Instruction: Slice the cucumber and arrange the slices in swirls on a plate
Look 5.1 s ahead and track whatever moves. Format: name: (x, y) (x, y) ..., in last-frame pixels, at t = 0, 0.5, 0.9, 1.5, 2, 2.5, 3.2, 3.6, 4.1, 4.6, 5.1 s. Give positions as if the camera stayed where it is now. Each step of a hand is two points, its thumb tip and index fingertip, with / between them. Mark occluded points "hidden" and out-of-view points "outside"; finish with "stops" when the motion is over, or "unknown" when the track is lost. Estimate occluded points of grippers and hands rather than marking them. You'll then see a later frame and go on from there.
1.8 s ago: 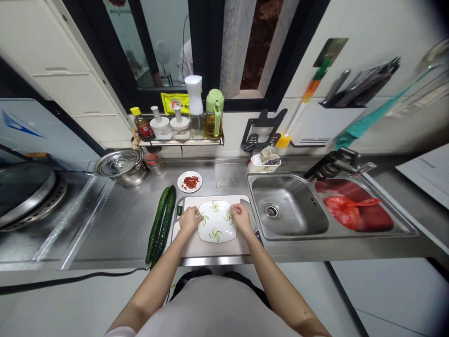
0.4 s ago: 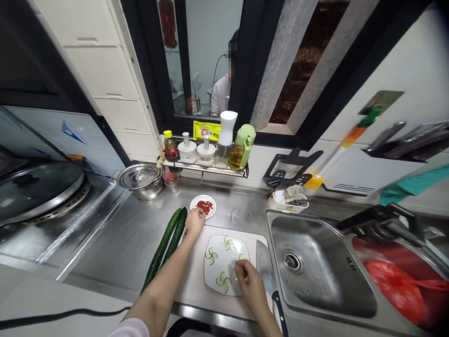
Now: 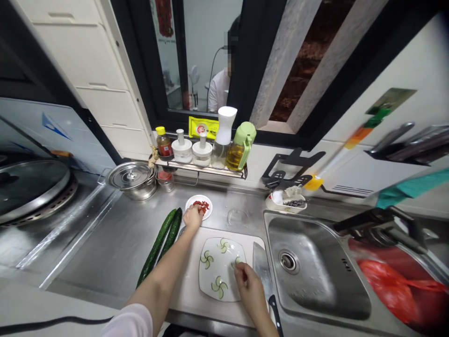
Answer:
small red chili piece: hidden hidden (199, 209) (226, 241) (226, 243) (222, 245) stops
left hand: (201, 211)/(200, 209) (201, 210)/(201, 210) (200, 208)/(201, 208) (222, 241)/(224, 242) (222, 242)/(223, 242) (217, 242)/(217, 242) (221, 244)/(220, 244) (219, 244)/(219, 244) (220, 244)/(220, 243) (220, 244)/(220, 244) (209, 235)/(210, 234)
right hand: (236, 269)/(235, 271) (237, 270)/(235, 272) (236, 270)/(235, 271) (230, 243)/(227, 242) (228, 244)/(227, 246) (225, 245)/(225, 247) (226, 245)/(225, 246) (225, 245)/(225, 245) (226, 244)/(226, 245) (227, 244)/(226, 245) (234, 243)/(232, 245)

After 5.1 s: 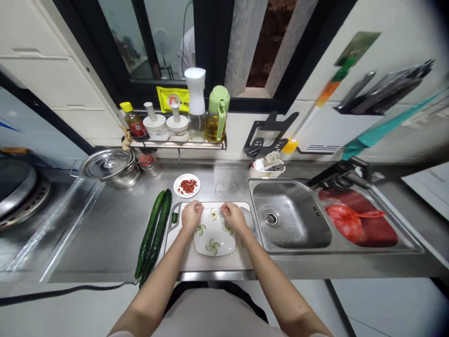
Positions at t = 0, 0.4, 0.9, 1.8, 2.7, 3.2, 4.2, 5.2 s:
small red chili piece: hidden hidden hidden (189, 188) (220, 216) (231, 221) (227, 227) (227, 227)
left hand: (201, 207)/(201, 206) (181, 197)/(181, 196) (184, 192)/(186, 189) (190, 189)/(190, 188) (218, 218)/(219, 220) (216, 227)/(217, 224) (225, 226)/(226, 227) (224, 226)/(226, 227)
right hand: (223, 209)/(222, 211) (223, 235)/(223, 236) (224, 232)/(223, 234) (223, 232)/(222, 235) (223, 219)/(222, 220) (234, 223)/(233, 224) (231, 228)/(230, 229) (231, 228)/(229, 227)

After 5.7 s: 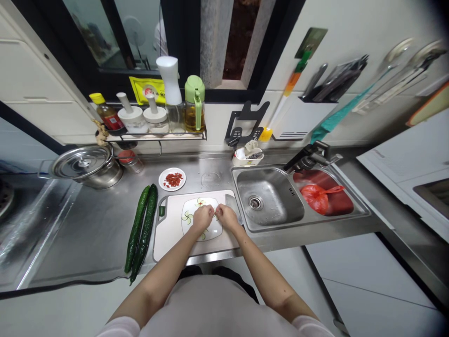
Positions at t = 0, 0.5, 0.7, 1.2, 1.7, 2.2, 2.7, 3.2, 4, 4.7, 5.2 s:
small red chili piece: hidden hidden hidden hidden hidden hidden hidden (174, 176) (197, 200) (201, 224) (200, 232)
left hand: (212, 212)/(213, 213) (210, 211)/(212, 211) (207, 212)/(208, 212) (185, 204)/(186, 204) (169, 183)/(170, 182) (175, 180)/(174, 181) (171, 178)/(173, 180) (179, 173)/(179, 175) (194, 201)/(196, 201) (190, 220)/(191, 218) (194, 229)/(195, 229)
right hand: (219, 212)/(216, 212) (220, 208)/(218, 208) (222, 206)/(220, 206) (214, 211)/(214, 214) (214, 211)/(216, 214) (215, 209)/(216, 212) (215, 210)/(216, 213) (212, 210)/(212, 212) (199, 201)/(201, 202) (204, 222)/(205, 224) (204, 230)/(204, 233)

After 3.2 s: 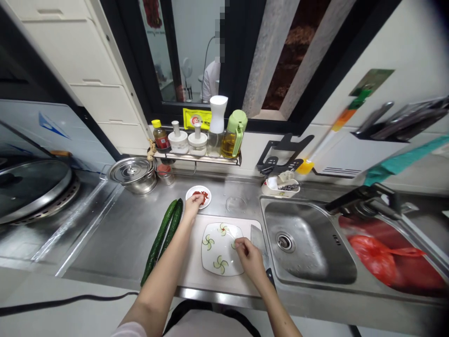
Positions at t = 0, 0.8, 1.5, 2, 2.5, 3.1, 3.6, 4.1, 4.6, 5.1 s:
small red chili piece: (201, 198) (225, 232) (223, 258) (219, 265) stops
left hand: (207, 195)/(206, 197) (222, 232)/(223, 232) (211, 250)/(213, 248) (213, 260)/(214, 260) (215, 261)/(216, 262) (216, 261)/(217, 263) (216, 261)/(217, 263) (214, 257)/(215, 259) (194, 237)/(194, 237) (192, 213)/(193, 212)
right hand: (236, 244)/(236, 246) (227, 234)/(228, 235) (225, 256)/(226, 258) (223, 264)/(223, 267) (223, 265)/(222, 267) (223, 264)/(222, 266) (224, 263)/(223, 265) (227, 259)/(227, 260) (251, 252)/(251, 253) (247, 247)/(248, 250)

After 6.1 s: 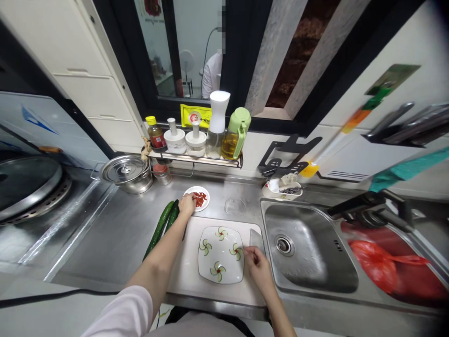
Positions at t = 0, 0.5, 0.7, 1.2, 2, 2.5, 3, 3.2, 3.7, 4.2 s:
small red chili piece: hidden hidden hidden (196, 203) (213, 248) (211, 246) (203, 246) stops
left hand: (195, 200)/(196, 198) (194, 198)/(195, 199) (197, 194)/(195, 196) (199, 202)/(198, 200) (214, 250)/(215, 237) (200, 242)/(201, 235) (198, 244)/(199, 241) stops
right hand: (244, 250)/(245, 253) (245, 252)/(245, 255) (244, 252)/(244, 256) (237, 251)/(237, 255) (217, 249)/(215, 249) (215, 247)/(213, 248) (208, 244)/(206, 246) stops

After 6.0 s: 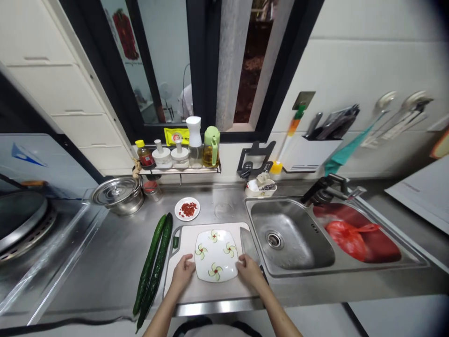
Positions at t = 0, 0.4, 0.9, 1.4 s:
white square plate with cucumber swirls: (215, 255) (216, 254) (211, 246) (210, 251)
small red chili piece: (214, 236) (214, 236) (209, 220) (207, 223)
small red chili piece: (229, 249) (229, 249) (230, 237) (230, 240)
small red chili piece: (201, 251) (201, 251) (191, 241) (188, 244)
left hand: (198, 262)/(194, 257) (199, 265)/(197, 257) (186, 261)/(185, 249) (182, 266)/(182, 252)

